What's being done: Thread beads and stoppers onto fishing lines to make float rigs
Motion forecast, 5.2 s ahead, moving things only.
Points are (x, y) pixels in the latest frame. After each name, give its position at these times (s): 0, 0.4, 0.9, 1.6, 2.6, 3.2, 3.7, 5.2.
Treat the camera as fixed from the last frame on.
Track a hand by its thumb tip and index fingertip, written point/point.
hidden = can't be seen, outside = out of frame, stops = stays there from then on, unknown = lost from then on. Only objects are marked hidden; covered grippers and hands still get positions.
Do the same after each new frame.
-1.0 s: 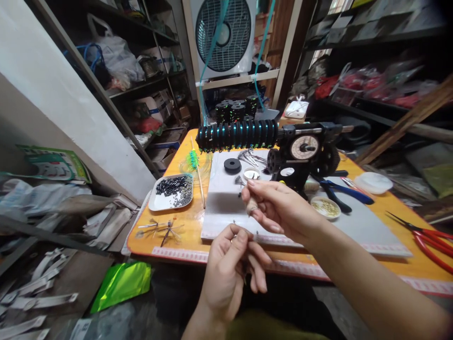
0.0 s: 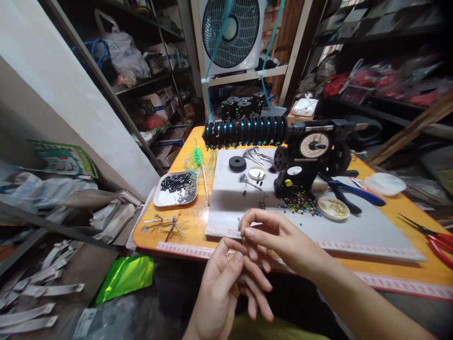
fishing line with beads and stoppers: (243, 240) (241, 241) (242, 241) (226, 228) (254, 234) stops
fishing line with beads and stoppers: hidden hidden hidden (244, 185) (269, 248) (268, 284) (266, 226) (267, 287)
left hand: (240, 247)/(246, 258) (237, 245)/(247, 258) (241, 247)/(250, 259) (228, 252)/(221, 234) (266, 254)/(283, 284) (258, 276)/(280, 313) (256, 232)/(273, 224) (257, 278)/(282, 316)
right hand: (243, 231)/(245, 236) (241, 229)/(241, 237) (241, 230)/(242, 241) (242, 167)/(241, 172) (267, 204)/(273, 228) (270, 206)/(275, 225) (263, 209)/(250, 215) (266, 187)/(281, 213)

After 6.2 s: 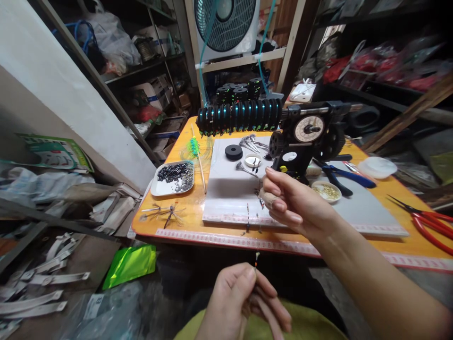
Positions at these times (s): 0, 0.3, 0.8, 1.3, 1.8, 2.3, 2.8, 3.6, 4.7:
fishing line with beads and stoppers: (256, 263) (257, 197) (258, 214) (264, 261) (260, 248) (256, 243) (252, 243) (247, 243) (247, 243)
fishing line with beads and stoppers: hidden hidden hidden hidden hidden hidden (247, 171) (278, 254) (269, 251)
left hand: (250, 263)/(271, 294) (243, 243)/(241, 227) (263, 205)/(265, 216) (267, 243)/(268, 258) (263, 240)/(267, 253) (255, 239)/(258, 255) (251, 241)/(236, 217) (293, 262)/(309, 305) (273, 282)/(304, 304)
right hand: (263, 169)/(276, 194) (259, 177)/(250, 188) (261, 171)/(263, 196) (258, 168)/(265, 193) (261, 167)/(268, 192) (259, 170)/(260, 194) (242, 152)/(243, 161) (271, 188)/(282, 214) (270, 192)/(272, 214)

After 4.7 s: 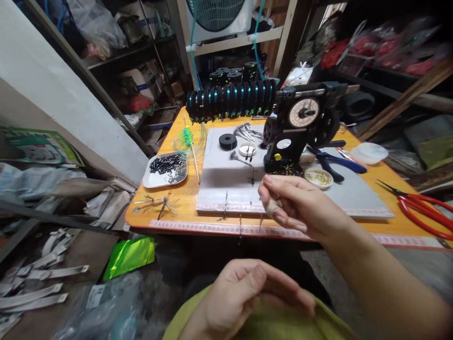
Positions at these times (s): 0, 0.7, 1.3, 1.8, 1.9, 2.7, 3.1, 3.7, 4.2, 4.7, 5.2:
fishing line with beads and stoppers: (260, 236) (262, 230) (260, 263) (256, 268) (256, 268) (257, 266) (254, 254) (258, 208) (261, 239) (264, 265) (252, 251)
left hand: (264, 265)/(292, 283) (260, 227)/(275, 253) (252, 249)/(278, 279) (244, 263)/(271, 301) (244, 264)/(273, 300) (249, 269)/(273, 311) (249, 256)/(273, 266) (255, 215)/(256, 207) (262, 240)/(265, 260) (255, 247)/(272, 271) (243, 262)/(259, 276)
right hand: (261, 178)/(264, 201) (262, 177)/(272, 201) (262, 173)/(277, 199) (260, 175)/(274, 201) (261, 175)/(275, 201) (266, 173)/(279, 196) (268, 171)/(275, 195) (260, 175)/(251, 188) (257, 173)/(270, 200) (261, 170)/(269, 197) (251, 241)/(254, 250)

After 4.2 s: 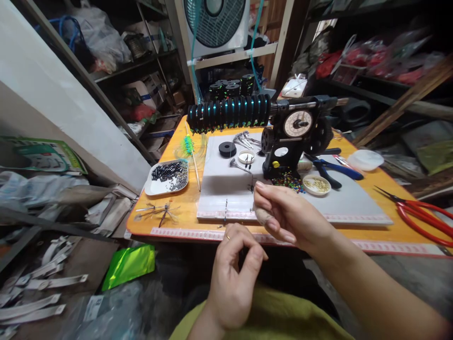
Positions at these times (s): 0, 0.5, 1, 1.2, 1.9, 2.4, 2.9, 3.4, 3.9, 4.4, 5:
fishing line with beads and stoppers: (260, 246) (263, 273) (252, 259) (254, 261) hidden hidden hidden hidden hidden hidden hidden
fishing line with beads and stoppers: hidden hidden hidden hidden (249, 169) (261, 185) (262, 224) (264, 249) (267, 242) (252, 172) (261, 210)
left hand: (261, 248)/(265, 268) (255, 254)/(272, 279) (244, 270)/(260, 284) (244, 272)/(259, 291) (243, 259)/(247, 259) (259, 191)/(262, 174) (259, 216)/(272, 237) (253, 230)/(269, 250) (263, 230)/(278, 240) (252, 168)/(269, 181) (262, 200)/(274, 221)
right hand: (255, 181)/(268, 208) (259, 179)/(267, 205) (251, 249)/(254, 258) (252, 246)/(253, 254) (240, 158)/(237, 153) (264, 158)/(261, 177) (264, 167)/(267, 184) (264, 169)/(267, 185) (263, 168)/(256, 184) (262, 157)/(245, 165) (256, 141)/(271, 163)

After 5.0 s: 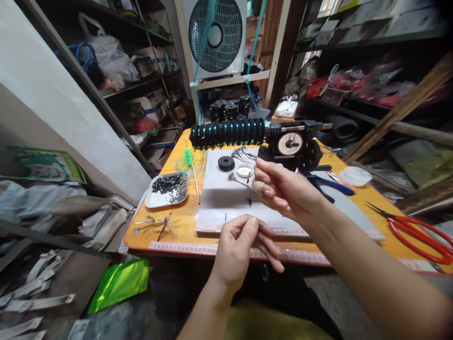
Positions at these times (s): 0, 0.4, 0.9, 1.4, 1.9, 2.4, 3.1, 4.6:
fishing line with beads and stoppers: (258, 225) (253, 243) (252, 250) (252, 256) (259, 210) (252, 187) (260, 248) hidden
left hand: (258, 215)/(271, 236) (249, 236)/(267, 258) (247, 245)/(267, 270) (251, 250)/(271, 278) (260, 212)/(253, 189) (259, 183)/(260, 192) (266, 231)/(270, 250) (243, 233)/(239, 210)
right hand: (252, 160)/(266, 180) (251, 162)/(262, 183) (253, 164)/(263, 183) (255, 161)/(266, 182) (254, 165)/(241, 180) (253, 163)/(238, 177) (255, 165)/(254, 182) (254, 171)/(254, 188)

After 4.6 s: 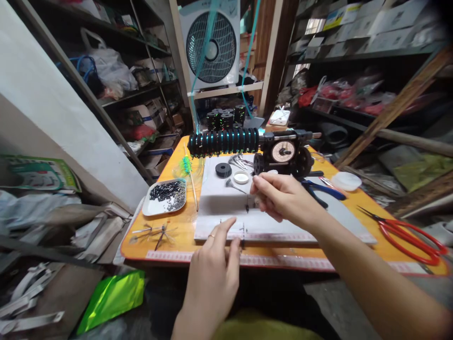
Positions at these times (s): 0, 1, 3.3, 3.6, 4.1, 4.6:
fishing line with beads and stoppers: (253, 200) (267, 258) (260, 268) (260, 269) (257, 259) (255, 260)
left hand: (241, 240)/(238, 217) (260, 244)/(283, 270) (256, 245)/(280, 266) (253, 250)/(278, 273) (253, 255)/(275, 267) (252, 270)/(259, 282)
right hand: (251, 178)/(252, 195) (264, 193)/(266, 209) (252, 175)/(239, 179) (252, 176)/(239, 180) (254, 236)/(249, 239) (255, 252)/(253, 255)

